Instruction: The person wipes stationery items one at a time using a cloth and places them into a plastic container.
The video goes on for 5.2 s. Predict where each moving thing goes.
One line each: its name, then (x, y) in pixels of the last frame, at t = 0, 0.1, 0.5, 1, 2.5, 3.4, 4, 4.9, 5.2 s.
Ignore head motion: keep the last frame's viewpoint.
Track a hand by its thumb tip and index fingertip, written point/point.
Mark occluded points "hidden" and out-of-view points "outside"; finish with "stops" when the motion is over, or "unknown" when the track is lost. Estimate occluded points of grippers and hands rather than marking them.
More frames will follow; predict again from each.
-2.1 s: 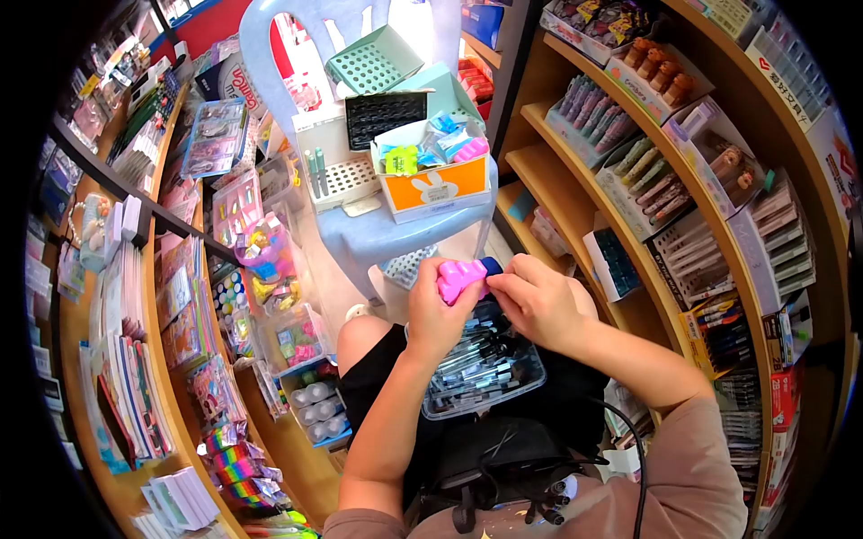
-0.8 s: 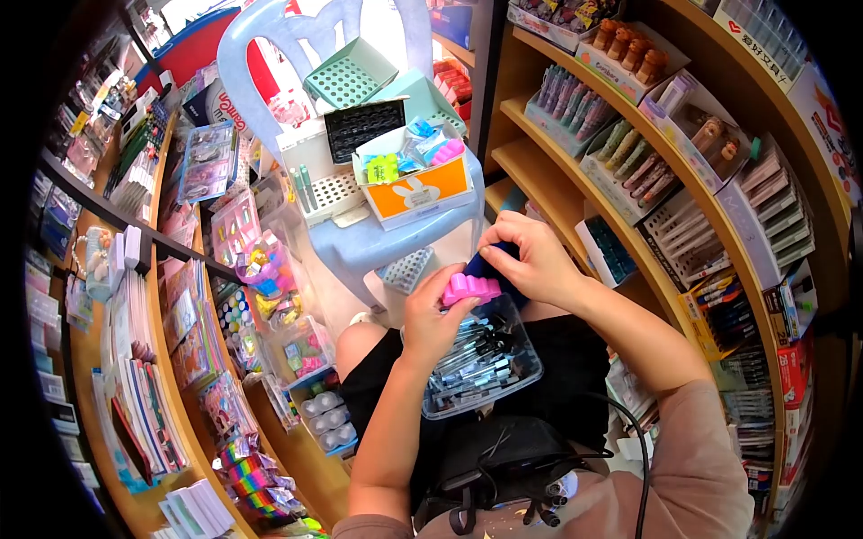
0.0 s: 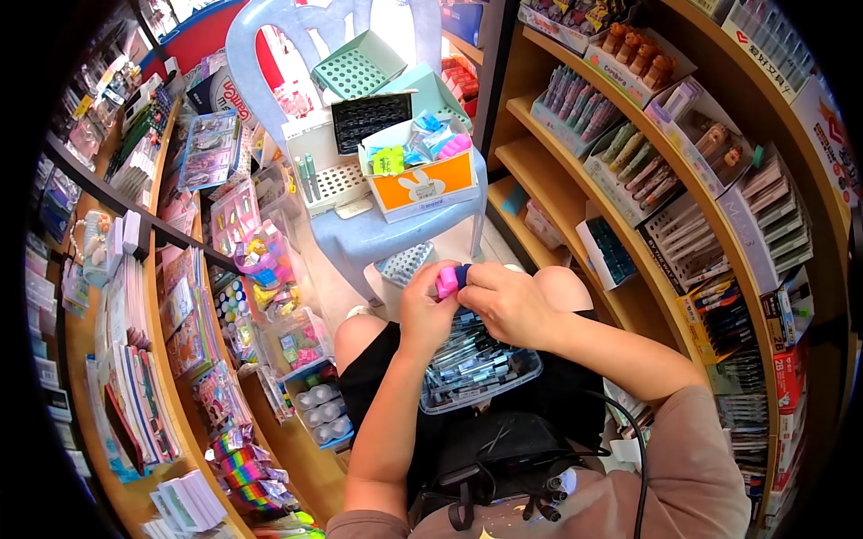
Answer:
pink bear-shaped stationery item: (446, 282) (445, 282) (460, 285) (458, 286) (457, 278) (423, 264) (442, 267) (462, 276) (481, 295)
dark blue cloth: (462, 275) (463, 277) (465, 275) (467, 274) (514, 270) (475, 266) (482, 281) (502, 260) (503, 278)
left hand: (462, 287)/(457, 267) (464, 289)/(460, 267) (475, 295)/(471, 279) (482, 292)/(459, 288) (453, 283)/(452, 267) (405, 261)/(421, 245) (429, 262)/(444, 251) (471, 291)/(460, 270) (485, 303)/(467, 258)
right hand: (477, 308)/(472, 301) (477, 309)/(468, 303) (487, 315)/(484, 306) (485, 292)/(482, 283) (523, 236)/(528, 239) (465, 247)/(461, 239) (475, 260)/(470, 250) (499, 231)/(495, 224) (492, 259)/(488, 255)

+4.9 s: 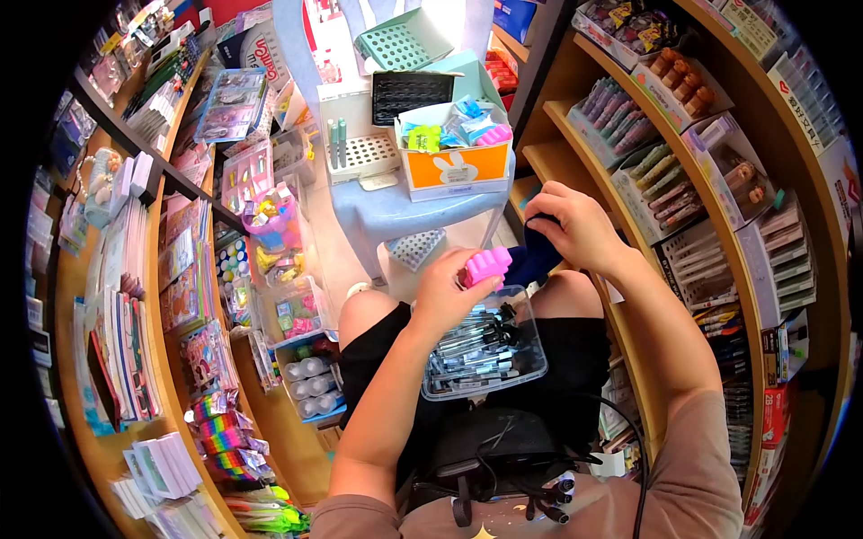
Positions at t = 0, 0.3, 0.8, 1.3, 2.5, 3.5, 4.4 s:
pink bear-shaped stationery item: (487, 265) (504, 287) (506, 294) (501, 302) (452, 264) (486, 249) (476, 240)
dark blue cloth: (534, 255) (532, 273) (535, 282) hidden (478, 222) (497, 235) (502, 221)
left hand: (494, 281)/(485, 259) (508, 296)/(495, 248) (514, 300)/(512, 269) (516, 299)/(515, 285) (460, 261)/(455, 245) (480, 258)/(493, 241) (483, 254)/(472, 218)
right hand: (535, 225)/(533, 218) (524, 253)/(521, 248) (530, 270)/(521, 271) (529, 299)/(518, 297) (473, 239)/(465, 230) (487, 213)/(479, 217) (501, 211)/(486, 199)

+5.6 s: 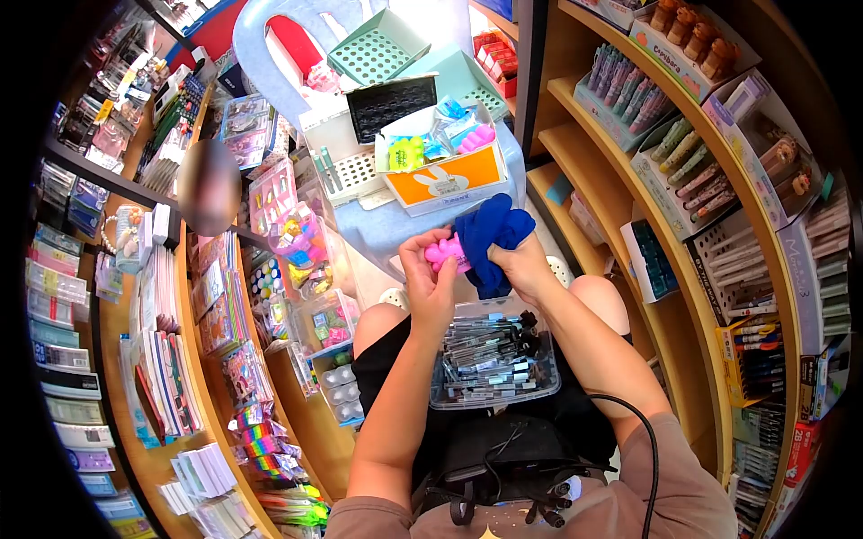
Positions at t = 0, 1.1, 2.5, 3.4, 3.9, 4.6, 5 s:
pink bear-shaped stationery item: (448, 252) (458, 247) (493, 221) (469, 247) (471, 241) (517, 355) (519, 355)
dark blue cloth: (491, 239) (502, 233) (529, 227) (499, 244) (520, 233) (527, 220) (531, 217)
left hand: (454, 258)/(433, 236) (456, 245)/(443, 232) (444, 244)/(448, 227) (468, 261)/(456, 227) (461, 259)/(450, 227) (511, 353)/(517, 329) (474, 209)/(472, 191)
right hand: (477, 241)/(475, 222) (480, 235)/(482, 223) (526, 206)/(522, 193) (488, 229)/(483, 216) (529, 201)/(522, 195) (572, 182)/(548, 171) (562, 171)/(531, 171)

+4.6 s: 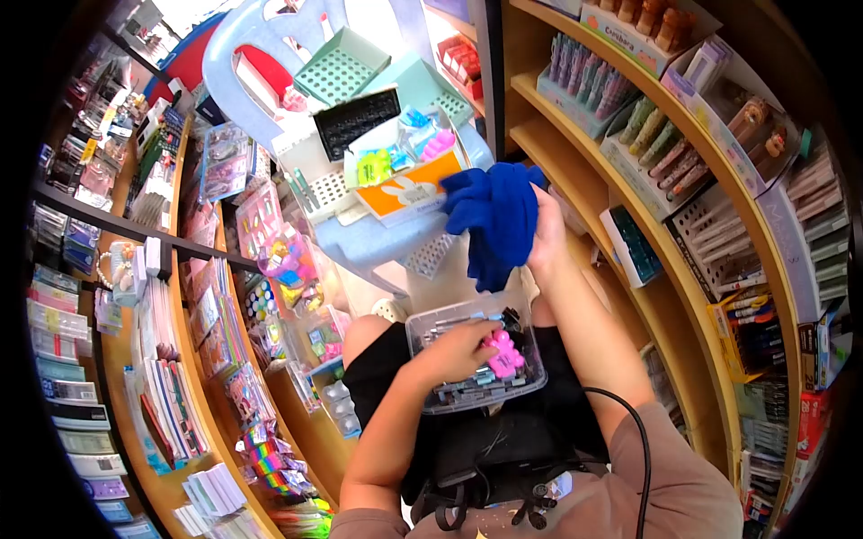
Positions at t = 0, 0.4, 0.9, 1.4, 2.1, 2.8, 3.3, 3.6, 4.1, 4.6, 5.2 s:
pink bear-shaped stationery item: (438, 146) (438, 146) (440, 146) (414, 153) (428, 233) (396, 246) (429, 255) (450, 260) (439, 243) (426, 247) (473, 331)
dark blue cloth: (494, 218) (496, 215) (493, 214) (485, 211) (459, 238) (442, 248) (459, 241) (469, 235) (469, 238) (458, 254) (467, 247)
left hand: (494, 352)/(499, 327) (436, 215)/(432, 197) (438, 146)/(428, 148) (384, 148)/(400, 152) (427, 242)/(431, 238) (366, 231)/(390, 219) (431, 237)/(445, 233) (438, 240)/(450, 235) (447, 238)/(451, 230) (436, 243)/(415, 221) (483, 336)/(483, 322)
right hand: (535, 176)/(509, 168) (522, 166)/(491, 170) (510, 167)/(484, 172) (500, 173)/(471, 173) (445, 222)/(445, 220) (431, 258)/(429, 249) (441, 239)/(441, 235) (458, 222)/(453, 227) (462, 225)/(453, 229) (445, 239)/(429, 248) (467, 207)/(457, 213)

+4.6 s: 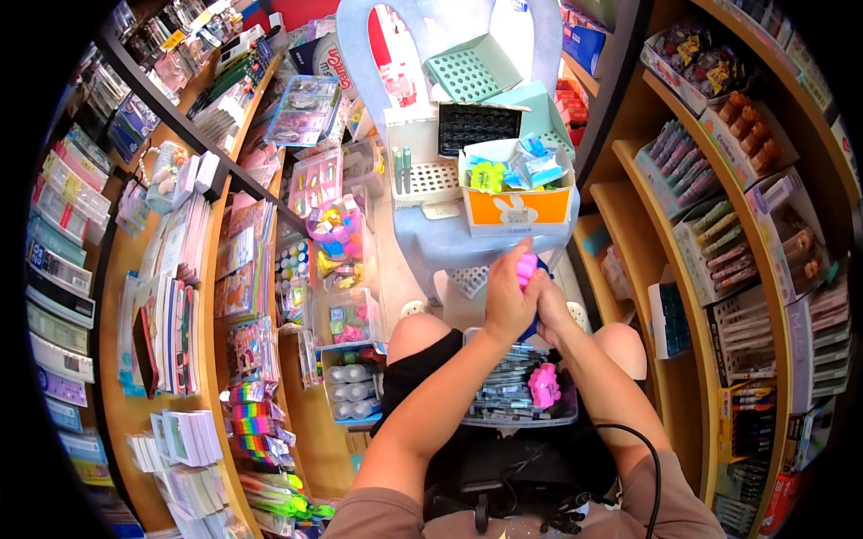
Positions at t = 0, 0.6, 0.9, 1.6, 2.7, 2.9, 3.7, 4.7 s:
pink bear-shaped stationery item: (543, 385) (543, 385) (536, 404) (545, 386) (328, 220) (337, 219) hidden hidden
pink bear-shaped stationery item: (526, 268) (535, 357) (556, 383) (562, 377) (325, 215) (327, 214) hidden hidden
dark blue cloth: (539, 283) (551, 280) (555, 280) (557, 281) (513, 279) (511, 275) (519, 287) (537, 273)
left hand: (537, 268)/(525, 242) (545, 364)/(544, 351) (560, 399)/(556, 386) (561, 400)/(559, 377) (327, 207)/(324, 214) (329, 217)/(313, 214) (403, 169)/(400, 160) (503, 165)/(484, 136)
right hand: (533, 266)/(513, 269) (562, 244)/(551, 247) (564, 247)/(551, 245) (564, 247)/(552, 245) (520, 261)/(517, 261) (515, 257)/(513, 258) (513, 270)/(506, 276) (539, 248)/(527, 249)

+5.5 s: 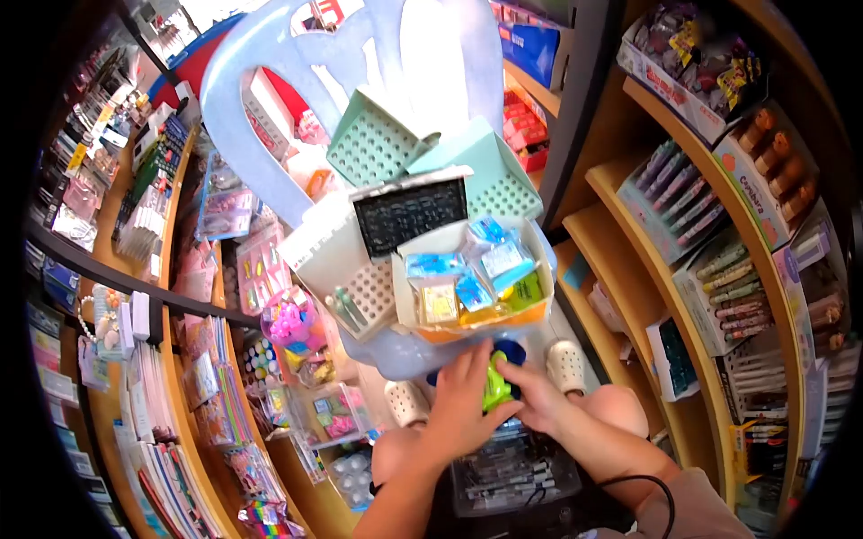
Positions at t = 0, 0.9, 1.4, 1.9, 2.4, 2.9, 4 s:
lime green bear-shaped stationery item: (495, 383) (481, 393) (494, 401) (491, 394) (490, 394) (495, 485) (463, 449)
dark blue cloth: (510, 357) (498, 378) (495, 414) (497, 429) (515, 407) (509, 400) (478, 382)
left hand: (515, 402)/(491, 344) (493, 405)/(455, 345) (509, 439)/(471, 368) (506, 432)/(484, 372) (507, 433)/(487, 378) (492, 492)/(511, 458) (289, 315)/(267, 313)
right hand: (500, 357)/(480, 356) (488, 388)/(474, 378) (499, 360)/(476, 369) (506, 358)/(480, 366) (509, 354)/(495, 364) (517, 350)/(502, 369) (486, 350)/(481, 363)

